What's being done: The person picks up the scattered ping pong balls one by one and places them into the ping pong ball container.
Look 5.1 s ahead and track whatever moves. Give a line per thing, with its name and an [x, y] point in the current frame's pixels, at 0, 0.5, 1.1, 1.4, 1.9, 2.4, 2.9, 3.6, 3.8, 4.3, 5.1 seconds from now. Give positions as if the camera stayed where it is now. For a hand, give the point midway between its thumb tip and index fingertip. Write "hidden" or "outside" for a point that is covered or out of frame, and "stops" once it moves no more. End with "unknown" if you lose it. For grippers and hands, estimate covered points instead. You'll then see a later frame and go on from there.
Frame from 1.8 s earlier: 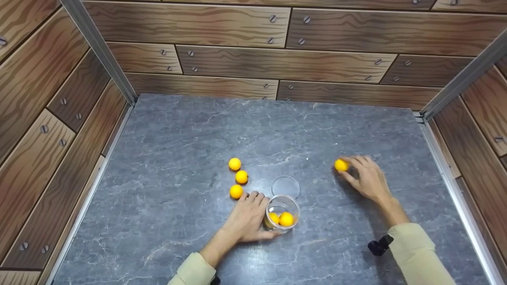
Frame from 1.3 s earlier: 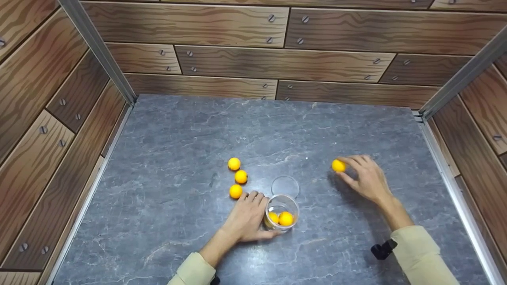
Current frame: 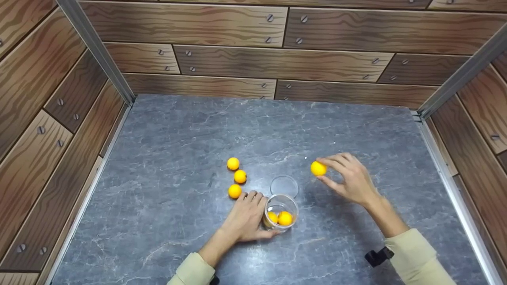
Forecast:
orange ping pong ball: [318, 168] [311, 172] [301, 180] [294, 186] [287, 197] [284, 202] [279, 207] stops
right hand: [323, 172] [316, 175] [305, 184] [299, 189] [293, 200] [288, 205] [288, 205] [292, 204] [293, 206] [294, 210] [290, 215]

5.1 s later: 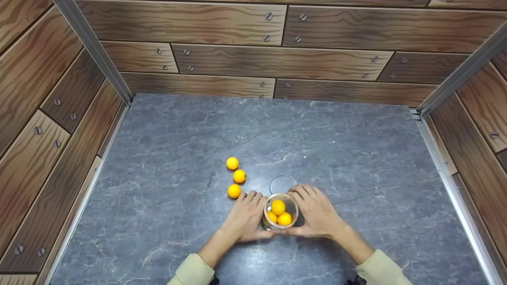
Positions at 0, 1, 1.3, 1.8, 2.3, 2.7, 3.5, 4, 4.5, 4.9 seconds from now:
left hand: [280, 218] [278, 217] [275, 215] [265, 206] [255, 198] [249, 194] [245, 193] [245, 193] [245, 195] [250, 195]

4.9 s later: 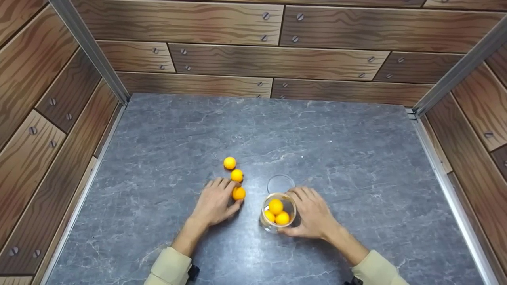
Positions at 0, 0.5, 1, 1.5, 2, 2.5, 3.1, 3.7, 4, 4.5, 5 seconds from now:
orange ping pong ball: [238, 193] [246, 194] [251, 195] [259, 197] [273, 206] [277, 210] [277, 219] stops
left hand: [248, 195] [254, 196] [259, 197] [267, 199] [279, 206] [283, 211] [285, 211] [283, 211] [281, 208] [272, 197] [257, 185]

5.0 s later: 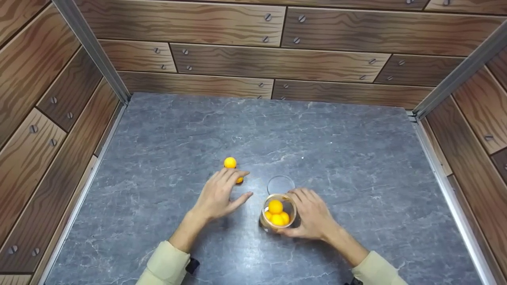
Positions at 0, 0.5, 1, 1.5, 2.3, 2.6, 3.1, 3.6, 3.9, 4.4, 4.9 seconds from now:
orange ping pong ball: [239, 179] [239, 179] [239, 179] [239, 179] [239, 178] [240, 180] [242, 181] [245, 180] [247, 180] [254, 181] [260, 185]
left hand: [258, 186] [252, 180] [249, 179] [247, 179] [249, 180] [249, 182] [251, 184] [253, 184] [254, 183] [261, 184] [267, 188]

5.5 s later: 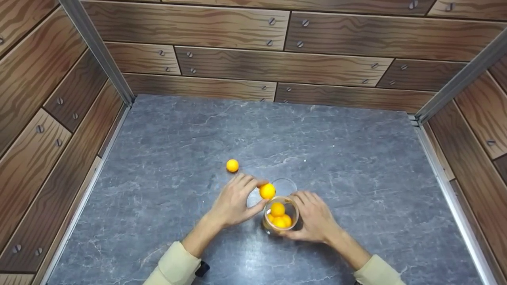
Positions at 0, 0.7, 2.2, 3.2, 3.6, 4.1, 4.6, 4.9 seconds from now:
orange ping pong ball: [268, 191] [278, 204] [288, 213] stops
left hand: [274, 194] [284, 206] [293, 209] [283, 200] [273, 192] [262, 185] [255, 179] [249, 175]

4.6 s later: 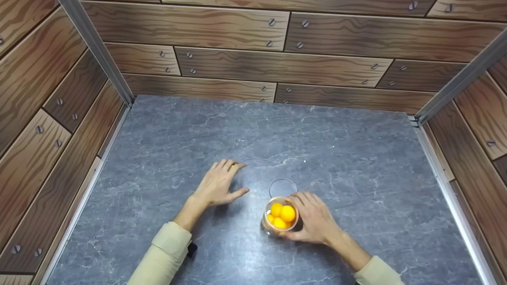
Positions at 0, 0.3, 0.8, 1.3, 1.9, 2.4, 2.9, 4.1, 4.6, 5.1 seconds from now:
orange ping pong ball: [232, 166] [232, 166] [232, 166] [233, 169] [233, 169] [237, 174] [243, 177] [259, 191] [267, 199] [273, 209]
left hand: [255, 180] [249, 175] [245, 171] [244, 171] [243, 172] [247, 177] [254, 180] [270, 194] [277, 202] [283, 211]

